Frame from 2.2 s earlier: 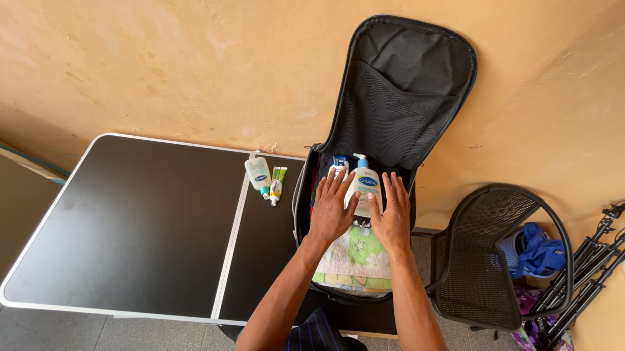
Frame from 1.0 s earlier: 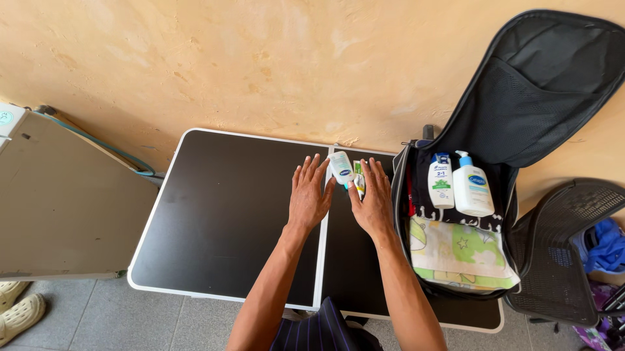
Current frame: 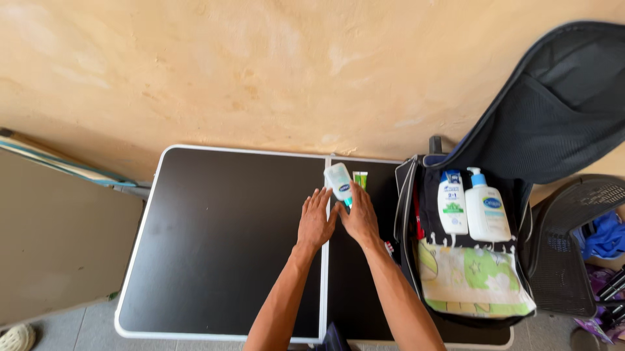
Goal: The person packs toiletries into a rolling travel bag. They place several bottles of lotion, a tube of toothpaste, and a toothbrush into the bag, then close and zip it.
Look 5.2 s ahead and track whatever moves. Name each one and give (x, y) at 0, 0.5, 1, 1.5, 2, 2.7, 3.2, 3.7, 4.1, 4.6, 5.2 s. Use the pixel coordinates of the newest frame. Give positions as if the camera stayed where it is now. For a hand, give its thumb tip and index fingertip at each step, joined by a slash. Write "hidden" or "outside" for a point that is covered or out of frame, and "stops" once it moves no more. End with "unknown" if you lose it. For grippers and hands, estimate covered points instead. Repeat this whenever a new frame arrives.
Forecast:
clear Cetaphil pump bottle with teal collar: (339, 182) (334, 178) (331, 182) (328, 193) (332, 220) (331, 220) (346, 228) (348, 232) (347, 237) (339, 237) (341, 230)
left hand: (337, 206)/(329, 188) (328, 184)/(324, 171) (328, 183)/(316, 170) (320, 181)/(310, 174) (311, 198)/(321, 204) (314, 247)/(313, 225) (314, 254)/(335, 231) (322, 259)/(319, 229) (344, 266)/(337, 238) (344, 259)/(325, 225) (321, 249)/(322, 219)
right hand: (338, 204)/(354, 180) (328, 189)/(345, 166) (325, 191)/(345, 169) (325, 209)/(344, 179) (341, 251)/(344, 205) (352, 230)/(375, 173) (388, 208)/(350, 187) (374, 215)/(341, 195) (373, 231)/(339, 209) (354, 241)/(346, 210) (374, 238)/(354, 218)

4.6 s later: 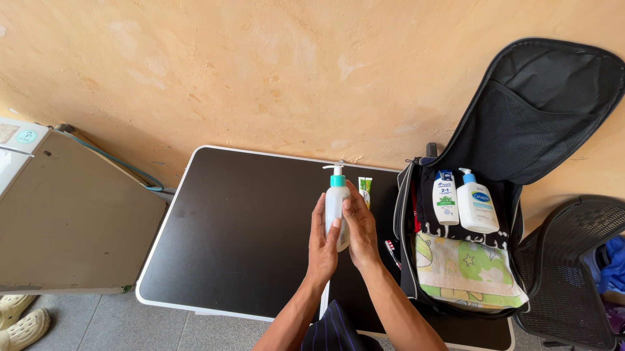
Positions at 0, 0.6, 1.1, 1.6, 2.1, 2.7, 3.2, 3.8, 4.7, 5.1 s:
clear Cetaphil pump bottle with teal collar: (337, 214) (339, 211) (342, 212) (340, 217) (340, 218) (361, 221) (341, 222) (335, 222) (341, 227) (345, 227)
left hand: (338, 218)/(325, 194) (319, 208)/(323, 189) (320, 208)/(324, 190) (328, 206)/(329, 193) (327, 209)/(318, 190) (359, 228)/(363, 214) (328, 204)/(340, 199) (335, 201)/(332, 193) (333, 204)/(343, 191) (332, 198)/(351, 193)
right hand: (347, 203)/(343, 184) (366, 210)/(351, 194) (368, 216)/(349, 204) (348, 233)/(350, 203) (339, 236)/(349, 211) (367, 227)/(354, 213) (356, 230)/(329, 236) (362, 224)/(324, 225) (370, 228)/(341, 224) (367, 225)/(349, 223)

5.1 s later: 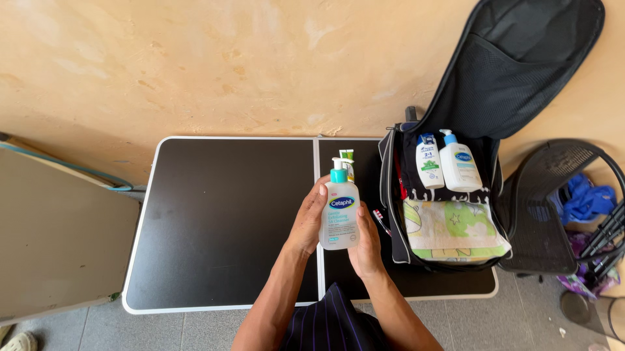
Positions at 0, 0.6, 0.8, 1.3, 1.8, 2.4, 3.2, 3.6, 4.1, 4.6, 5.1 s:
clear Cetaphil pump bottle with teal collar: (340, 213) (404, 206) (443, 197) (519, 188) (522, 184) (502, 172) (477, 174) (489, 174) stops
left hand: (323, 186)/(342, 176) (401, 193)/(407, 183) (448, 187)/(449, 176) (538, 177)/(533, 170) (530, 175)/(533, 165) (490, 169)/(489, 157) (483, 169)/(483, 159) (481, 171)/(482, 161) (530, 163)/(522, 151) (511, 179)/(505, 157) (448, 184)/(440, 163)
right hand: (362, 207)/(343, 207) (423, 197)/(417, 186) (469, 191)/(457, 176) (556, 182)/(541, 168) (570, 179)/(547, 167) (541, 167)/(526, 157) (504, 169)/(499, 161) (515, 174)/(511, 164) (532, 171)/(532, 154) (516, 180)/(524, 154) (468, 185)/(476, 156)

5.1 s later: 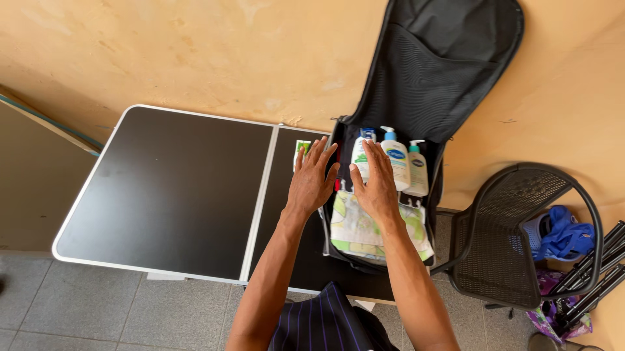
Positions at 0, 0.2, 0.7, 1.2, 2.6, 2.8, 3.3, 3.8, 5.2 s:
green and white toothpaste tube: (300, 155) (300, 155) (300, 155) (300, 155) (278, 165) (258, 169) (251, 176) (267, 171) (240, 165)
left hand: (337, 166)/(334, 145) (300, 160)/(297, 140) (261, 158)/(262, 139) (270, 173)/(272, 153) (265, 168)/(264, 168) (249, 164)/(266, 168) (238, 163)/(259, 177) (234, 157)/(256, 164) (185, 145)/(213, 141)
right hand: (352, 167)/(365, 141) (312, 161)/(326, 135) (269, 156)/(284, 134) (279, 167)/(291, 152) (275, 174)/(283, 173) (257, 181)/(266, 181) (270, 171)/(271, 170) (283, 156)/(281, 148) (270, 173)/(270, 160)

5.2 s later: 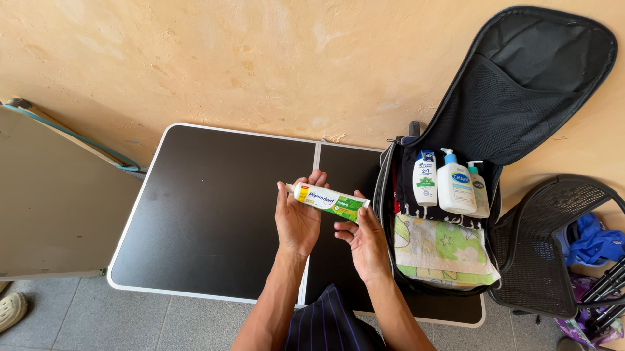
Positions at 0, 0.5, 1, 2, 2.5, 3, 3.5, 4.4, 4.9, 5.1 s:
green and white toothpaste tube: (329, 201) (317, 203) (317, 203) (316, 206) (325, 195) (326, 191) (329, 201) (375, 206) (433, 237) (436, 243)
left hand: (276, 183)/(304, 178) (289, 186)/(310, 170) (282, 186)/(309, 169) (296, 170)/(318, 181) (282, 171)/(313, 156) (294, 182)/(305, 163) (296, 186)/(303, 177) (362, 170)/(376, 158) (431, 217)/(440, 212) (435, 229)/(431, 220)
right hand: (364, 210)/(355, 193) (336, 235)/(335, 205) (341, 227)/(341, 202) (321, 255)/(320, 249) (360, 223)/(357, 214) (370, 212)/(360, 195) (373, 207)/(349, 205) (382, 237)/(379, 223) (432, 268)/(429, 250) (441, 273)/(435, 255)

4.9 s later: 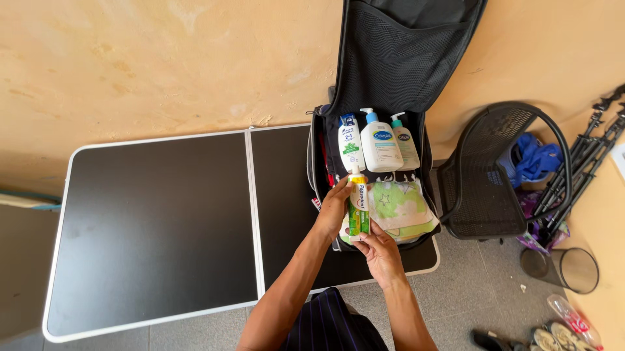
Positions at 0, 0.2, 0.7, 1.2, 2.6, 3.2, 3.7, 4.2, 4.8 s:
green and white toothpaste tube: (358, 203) (369, 206) (369, 212) (370, 211) (382, 188) (383, 190) (377, 191) stops
left hand: (349, 184)/(360, 175) (364, 193)/(362, 184) (368, 201)/(360, 193) (366, 200)/(355, 192) (361, 192)/(357, 189) (353, 193)/(355, 190) (329, 190)/(347, 184) (255, 197)/(285, 180) (264, 210)/(247, 181)
right hand: (363, 233)/(360, 215) (377, 234)/(371, 218) (378, 237)/(371, 223) (375, 234)/(376, 218) (406, 189)/(405, 181) (408, 191)/(409, 182) (425, 198)/(412, 184) (385, 193)/(363, 177) (272, 215)/(274, 185)

